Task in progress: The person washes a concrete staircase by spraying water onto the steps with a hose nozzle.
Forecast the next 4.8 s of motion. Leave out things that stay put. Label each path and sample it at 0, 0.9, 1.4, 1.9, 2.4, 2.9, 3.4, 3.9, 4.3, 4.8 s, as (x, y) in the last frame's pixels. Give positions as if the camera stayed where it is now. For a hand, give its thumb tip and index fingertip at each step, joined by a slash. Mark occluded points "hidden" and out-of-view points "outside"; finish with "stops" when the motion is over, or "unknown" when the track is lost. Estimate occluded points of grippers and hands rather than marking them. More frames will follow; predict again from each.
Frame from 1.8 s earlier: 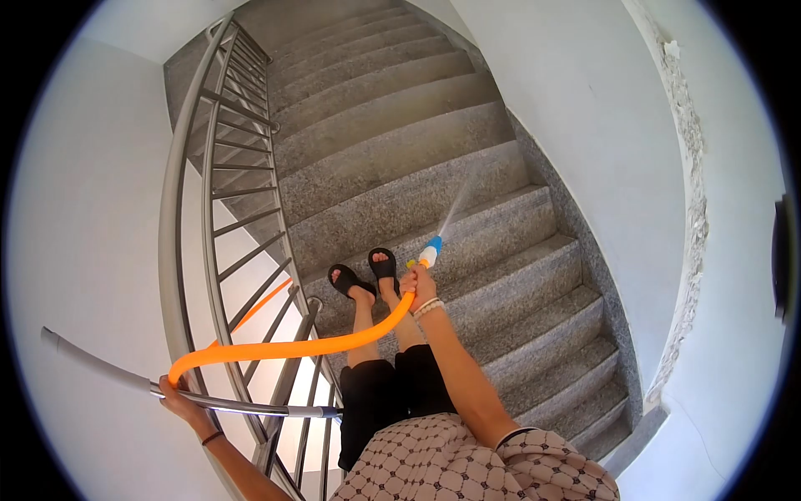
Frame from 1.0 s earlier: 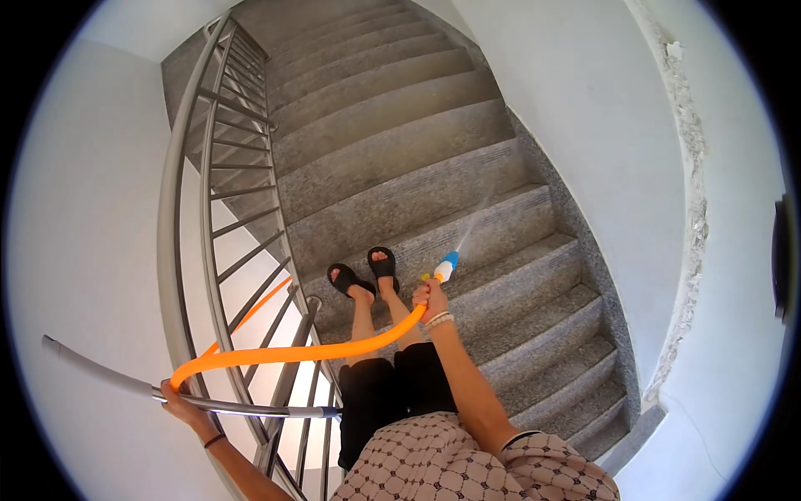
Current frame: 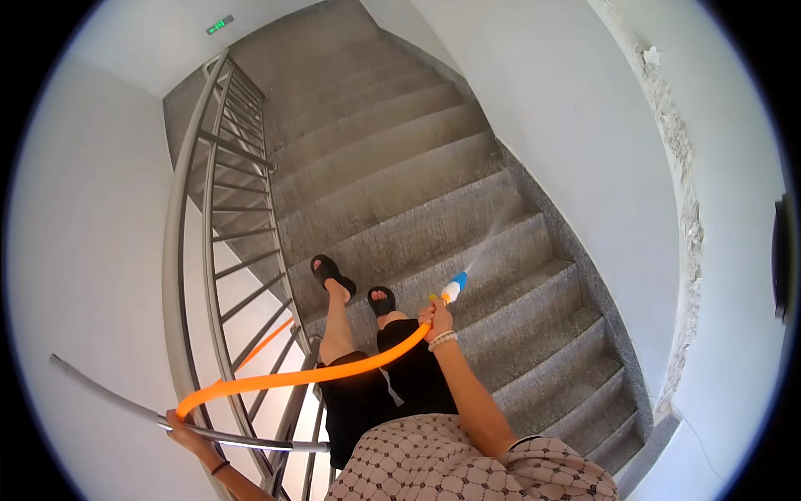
orange hose with blue and white spray nozzle: (323, 373) (289, 355) (276, 353) (240, 298) (237, 284) (238, 277) (244, 282) (247, 273) (248, 289) (255, 288)
mop with metal pole and gray grip: (228, 438) (198, 419) (188, 401) (161, 320) (167, 313) (173, 313) (172, 312) (173, 311) (170, 313) (170, 317)
left hand: (171, 412)/(181, 416) (170, 406)/(176, 406) (156, 398)/(169, 406) (139, 320)/(150, 328) (139, 317)/(149, 323) stops
right hand: (432, 297)/(435, 306) (384, 244)/(385, 250) (274, 267)/(278, 271) (251, 242)/(254, 244) (265, 220)/(265, 222) (296, 199)/(295, 202) (273, 214)/(274, 217) (283, 206)/(282, 208) (250, 237)/(250, 239) (239, 242)/(240, 244)

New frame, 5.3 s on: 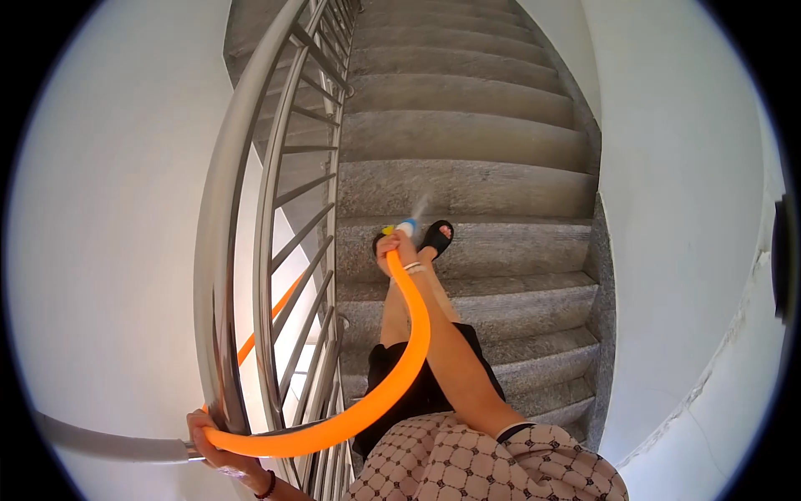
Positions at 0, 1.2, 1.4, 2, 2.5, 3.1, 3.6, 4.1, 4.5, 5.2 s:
orange hose with blue and white spray nozzle: (378, 402) (395, 351) (402, 368) (423, 355) (416, 355) (419, 360) (427, 358) stops
mop with metal pole and gray grip: (200, 451) (265, 435) (268, 438) (272, 441) (269, 440) (271, 441) (271, 440) (266, 438) stops
left hand: (211, 423)/(208, 424) (190, 417)/(206, 417) (194, 416)/(210, 419) (190, 419)/(209, 414) (190, 420)/(209, 427) (188, 418)/(208, 428) stops
right hand: (393, 227)/(396, 238) (501, 238)/(499, 245) (483, 253)/(484, 262) (525, 262)/(524, 271) (513, 254)/(512, 263) (517, 249)/(514, 257) (530, 252)/(528, 263) (539, 248)/(536, 259) (532, 262)/(529, 271) (535, 264)/(532, 270)

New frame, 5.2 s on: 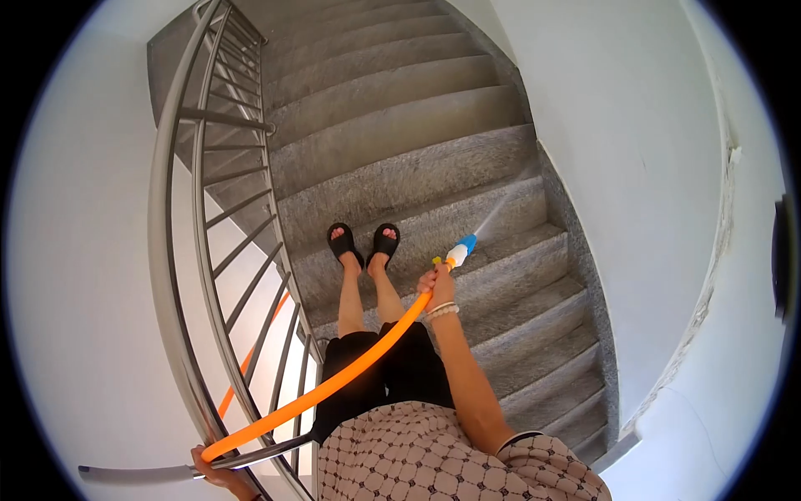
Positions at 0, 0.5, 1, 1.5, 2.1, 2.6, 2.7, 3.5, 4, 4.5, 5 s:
orange hose with blue and white spray nozzle: (338, 381) (333, 387) (323, 403) (319, 390) (301, 372) (290, 314) (288, 287) (280, 221) (261, 268) (258, 252) (252, 260)
mop with metal pole and gray grip: (248, 460) (247, 457) (228, 459) (224, 459) (207, 424) (202, 378) (198, 350) (186, 285) (176, 267) (174, 258) (166, 260)
left hand: (194, 454)/(205, 455) (195, 453)/(208, 456) (191, 451)/(204, 454) (195, 449)/(206, 449) (172, 413)/(183, 418) (156, 363)/(169, 369) (150, 334)/(163, 343) (138, 273)/(148, 280) (137, 267)/(145, 276) stops
right hand: (439, 263)/(437, 270) (431, 257)/(432, 266) (430, 269)/(432, 277) (429, 258)/(431, 266) (431, 244)/(434, 253) (423, 218)/(426, 226) (421, 212)/(423, 219) (409, 162)/(409, 169) (284, 195)/(284, 198) (261, 181)/(263, 184) (245, 182)/(248, 185)

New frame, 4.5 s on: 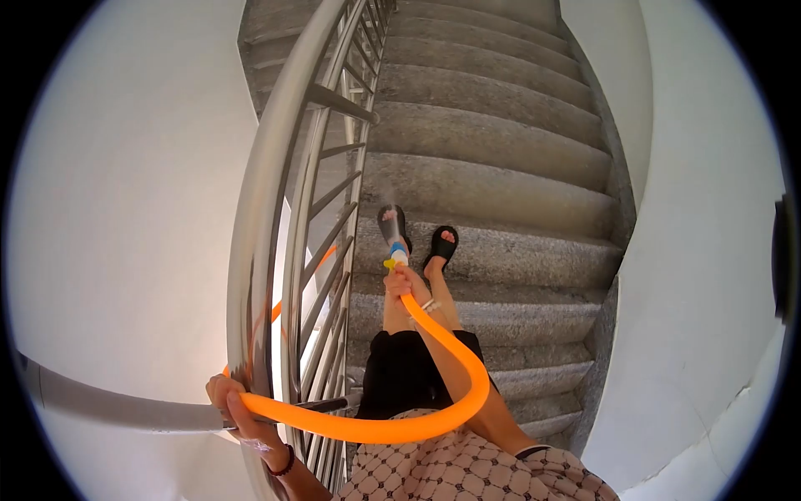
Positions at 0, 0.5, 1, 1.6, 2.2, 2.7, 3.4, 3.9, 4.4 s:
orange hose with blue and white spray nozzle: (419, 428) (417, 442) (419, 435) (424, 437) (408, 419) stops
right hand: (398, 266)/(402, 274) (376, 253)/(380, 263) (359, 244)/(360, 252) (394, 264)/(396, 272) (400, 278)/(404, 285) (404, 287)/(407, 293) (404, 263)/(410, 268) (403, 269)/(407, 274) (391, 276)/(401, 281)

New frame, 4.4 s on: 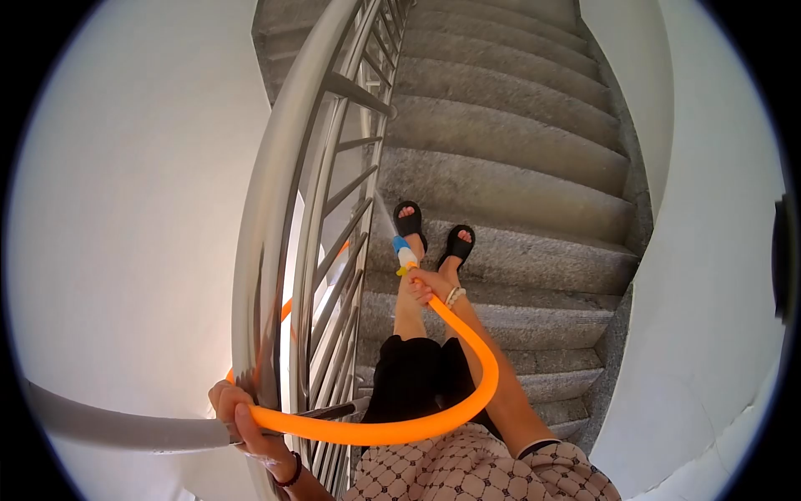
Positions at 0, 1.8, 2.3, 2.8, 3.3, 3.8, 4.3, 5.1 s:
orange hose with blue and white spray nozzle: (425, 427) (408, 328) (413, 323) (419, 317) (425, 311) (429, 320) (443, 333) (451, 351)
mop with metal pole and gray grip: (313, 415) (323, 361) (326, 359) (328, 357) (331, 355) (326, 363) (315, 380) (305, 386)
left hand: (239, 405)/(248, 410) (242, 389)/(250, 396) unknown
right hand: (409, 276)/(419, 282) (395, 249)/(400, 255) unknown

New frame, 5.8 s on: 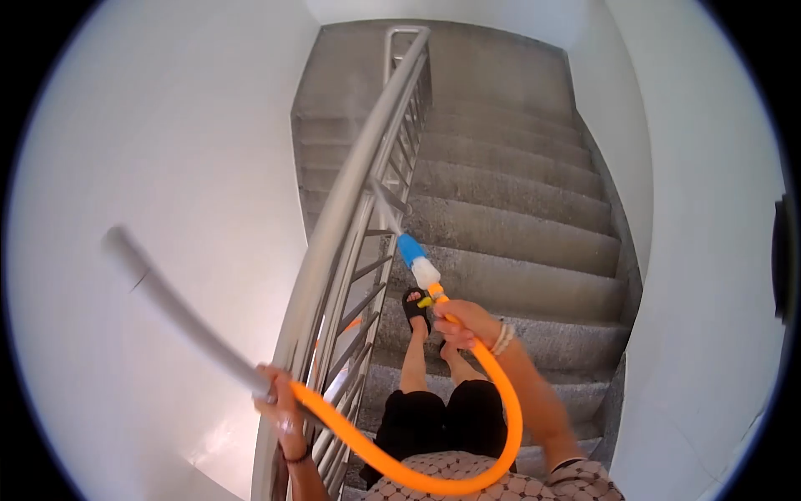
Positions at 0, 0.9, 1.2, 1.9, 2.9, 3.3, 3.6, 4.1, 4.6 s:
orange hose with blue and white spray nozzle: (438, 486) outside outside (488, 452) (383, 455) (384, 435) (396, 426) (389, 439) (392, 448)
mop with metal pole and gray grip: (294, 407) (291, 426) (299, 426) (294, 435) (317, 410) (309, 406) (312, 406) (305, 402) (332, 409)
left hand: (282, 380)/(283, 383) (266, 400)/(266, 395) (273, 401)/(271, 394) (272, 392)/(268, 393) (286, 369)/(289, 379) stops
right hand: (440, 310)/(451, 325) outside unknown

